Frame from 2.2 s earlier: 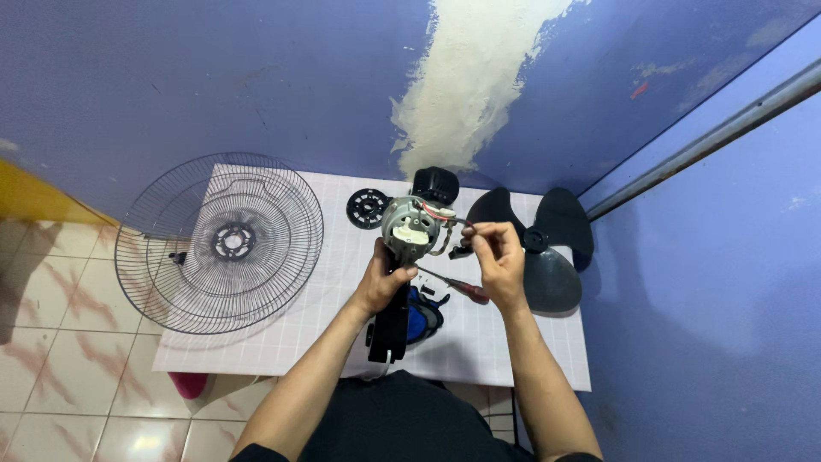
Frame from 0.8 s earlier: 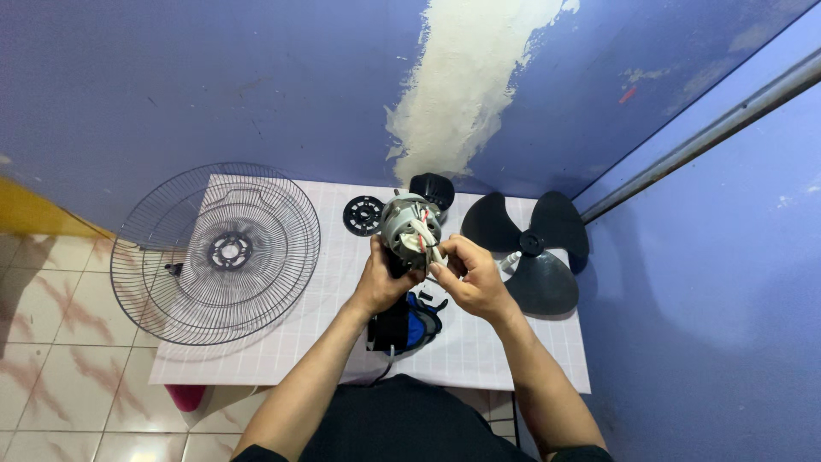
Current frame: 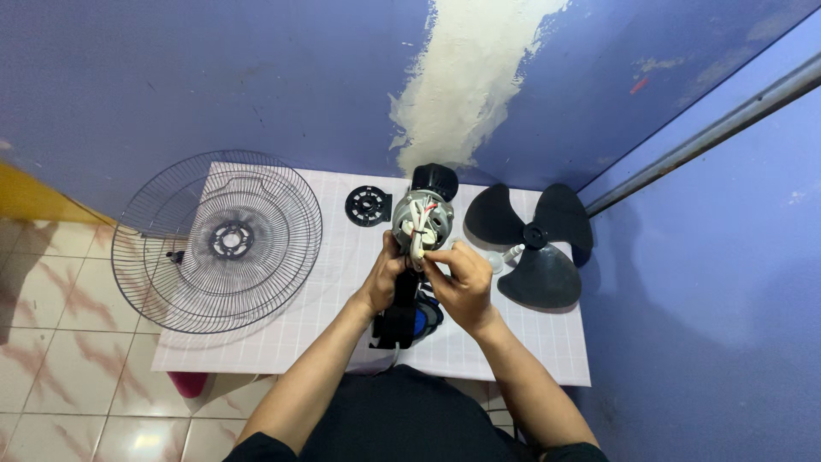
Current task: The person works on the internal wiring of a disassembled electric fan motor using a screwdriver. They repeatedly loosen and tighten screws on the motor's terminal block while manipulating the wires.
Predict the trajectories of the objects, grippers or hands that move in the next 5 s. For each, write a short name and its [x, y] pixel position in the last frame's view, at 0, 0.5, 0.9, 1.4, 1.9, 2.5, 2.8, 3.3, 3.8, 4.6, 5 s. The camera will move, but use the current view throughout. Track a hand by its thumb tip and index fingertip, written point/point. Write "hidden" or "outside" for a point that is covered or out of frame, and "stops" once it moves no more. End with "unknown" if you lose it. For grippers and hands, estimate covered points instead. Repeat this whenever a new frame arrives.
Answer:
fan motor with wires and black neck bracket: [418, 230] [421, 221] [412, 214] [395, 210] [382, 208] [378, 208] [376, 208] [379, 205] [375, 208] [389, 212] [396, 210]
left hand: [406, 258]/[417, 238] [401, 254]/[405, 231] [413, 256]/[390, 220] [413, 243]/[384, 210] [392, 236]/[376, 211] [367, 238]/[373, 204] [364, 238]/[372, 204] [364, 232]/[376, 211] [366, 235]/[372, 209] [377, 236]/[383, 210] [389, 241]/[388, 218]
right hand: [423, 257]/[429, 253] [436, 265]/[465, 239] [443, 258]/[455, 235] [419, 247]/[435, 229] [400, 254]/[411, 231] [417, 237]/[432, 216] [420, 228]/[434, 216] [406, 245]/[410, 226] [469, 230]/[461, 237] [428, 238]/[429, 238] [398, 257]/[404, 251]

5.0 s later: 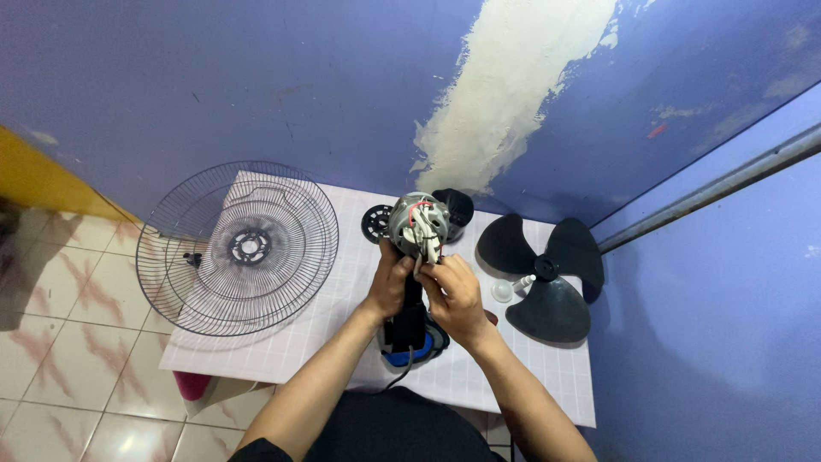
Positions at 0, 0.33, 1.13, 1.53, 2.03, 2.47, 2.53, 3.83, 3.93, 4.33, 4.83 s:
fan motor with wires and black neck bracket: [417, 231] [419, 230] [421, 241] [421, 249] [426, 250] [423, 255] [421, 257] [375, 261] [376, 263] [375, 265] [386, 266]
left hand: [407, 260]/[407, 238] [406, 258]/[408, 243] [437, 287]/[405, 249] [415, 283]/[400, 258] [418, 280]/[417, 261] [399, 273]/[413, 270] [397, 273]/[411, 270] [368, 278]/[382, 273] [370, 279]/[383, 275] [366, 281]/[383, 276] [383, 286]/[400, 283]
right hand: [416, 277]/[422, 271] [411, 270]/[429, 264] [432, 271]/[443, 261] [436, 279]/[447, 269] [439, 284]/[450, 259] [437, 280]/[445, 258] [435, 277]/[441, 257] [367, 268]/[373, 251] [369, 268]/[376, 251] [366, 269]/[373, 251] [381, 269]/[387, 254]

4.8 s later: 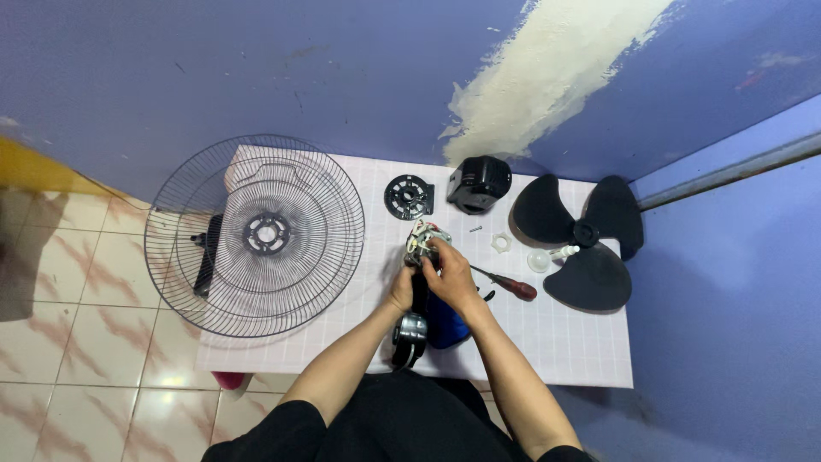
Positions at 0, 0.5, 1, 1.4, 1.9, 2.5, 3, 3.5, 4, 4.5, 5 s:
left hand: [417, 264]/[434, 260] [422, 269]/[401, 256] [428, 248]/[416, 232] [420, 250]/[416, 237] [419, 251]/[420, 239] [418, 238]/[418, 248] [439, 231]/[434, 238] [448, 225]/[437, 224] [421, 251]/[428, 236] [423, 253]/[427, 239] [421, 258]/[420, 242]
right hand: [424, 258]/[429, 241] [433, 263]/[440, 245] [438, 263]/[443, 246] [434, 263]/[441, 245] [433, 264]/[441, 245] [433, 265]/[440, 246] [432, 264]/[439, 244] [432, 265]/[438, 246] [439, 263]/[442, 244] stops

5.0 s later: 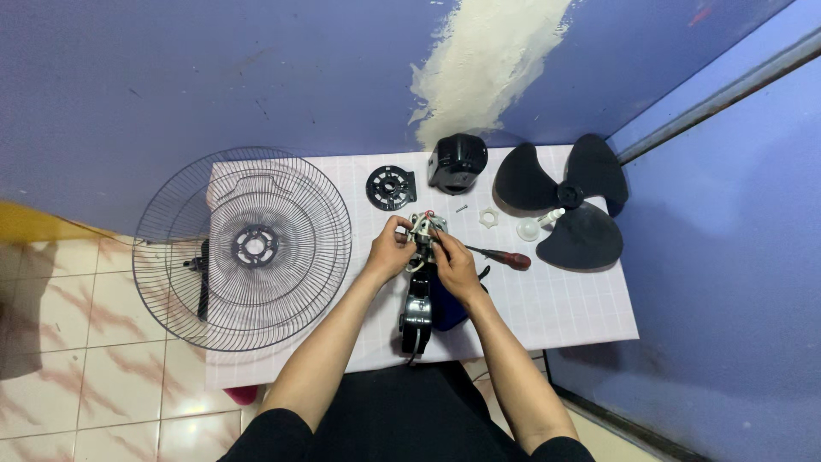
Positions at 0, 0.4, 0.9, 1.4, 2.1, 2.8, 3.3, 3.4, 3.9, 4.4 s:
right hand: [434, 245]/[434, 230] [455, 245]/[461, 234] [441, 259]/[440, 251] [422, 256]/[420, 246] [416, 255]/[412, 244] [413, 256]/[408, 244] [410, 252]/[408, 245] [409, 252]/[408, 245] [408, 250]/[425, 249] [410, 252]/[422, 250]

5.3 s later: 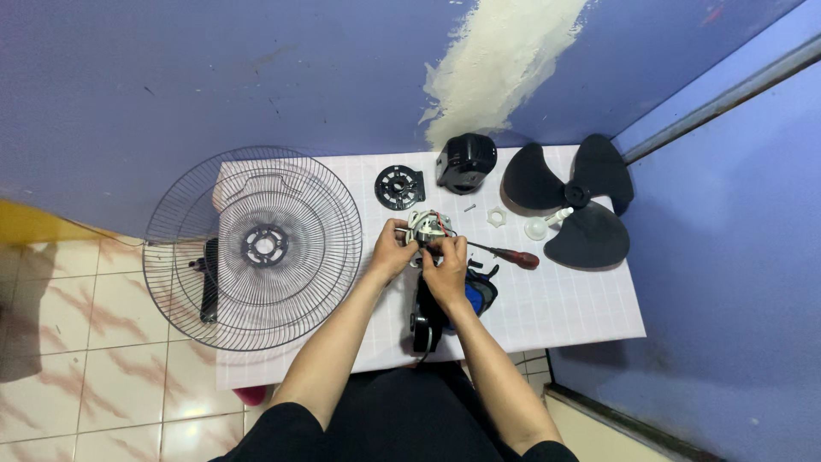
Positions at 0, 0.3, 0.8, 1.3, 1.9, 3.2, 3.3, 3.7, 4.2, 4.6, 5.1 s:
red-handled screwdriver: [508, 255] [508, 255] [510, 251] [509, 252] [552, 242] [490, 270] [489, 270] [473, 278] stops
left hand: [416, 243]/[408, 226] [416, 242]/[407, 228] [423, 242]/[416, 231] [429, 241]/[422, 231] [425, 240]/[423, 223] stops
right hand: [425, 252]/[433, 246] [427, 253]/[433, 246] [490, 249]/[493, 235] [519, 255]/[518, 249] [546, 244]/[563, 224] [481, 277]/[494, 255] [479, 279]/[493, 255] [470, 296]/[474, 284] [471, 292]/[495, 284] [477, 299]/[485, 295] [473, 299]/[485, 294]

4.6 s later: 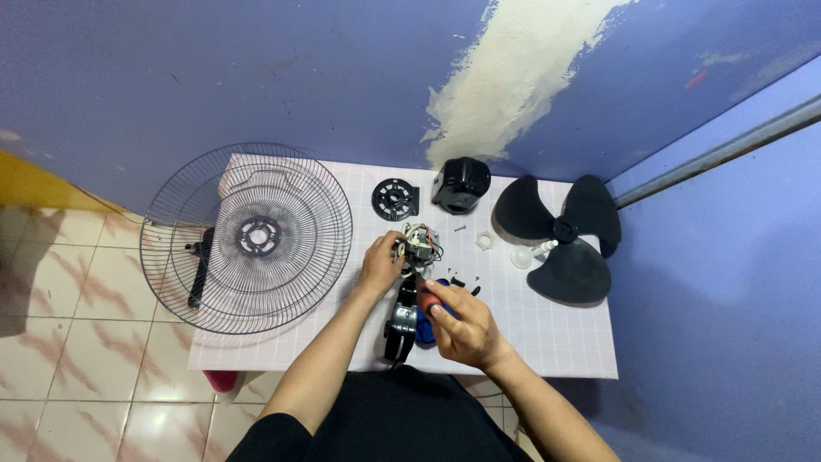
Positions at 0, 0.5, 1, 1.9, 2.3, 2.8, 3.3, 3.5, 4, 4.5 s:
red-handled screwdriver: [426, 295] [430, 292] [433, 281] [423, 265] [420, 267] [414, 277] [409, 292] stops
right hand: [431, 312]/[431, 305] [428, 312]/[435, 306] [428, 300]/[438, 290] [438, 282]/[426, 265] [434, 284]/[425, 270] [422, 290]/[414, 279] [405, 311]/[404, 305] [415, 311]/[408, 304] [410, 309]/[410, 299] [416, 306]/[410, 298]

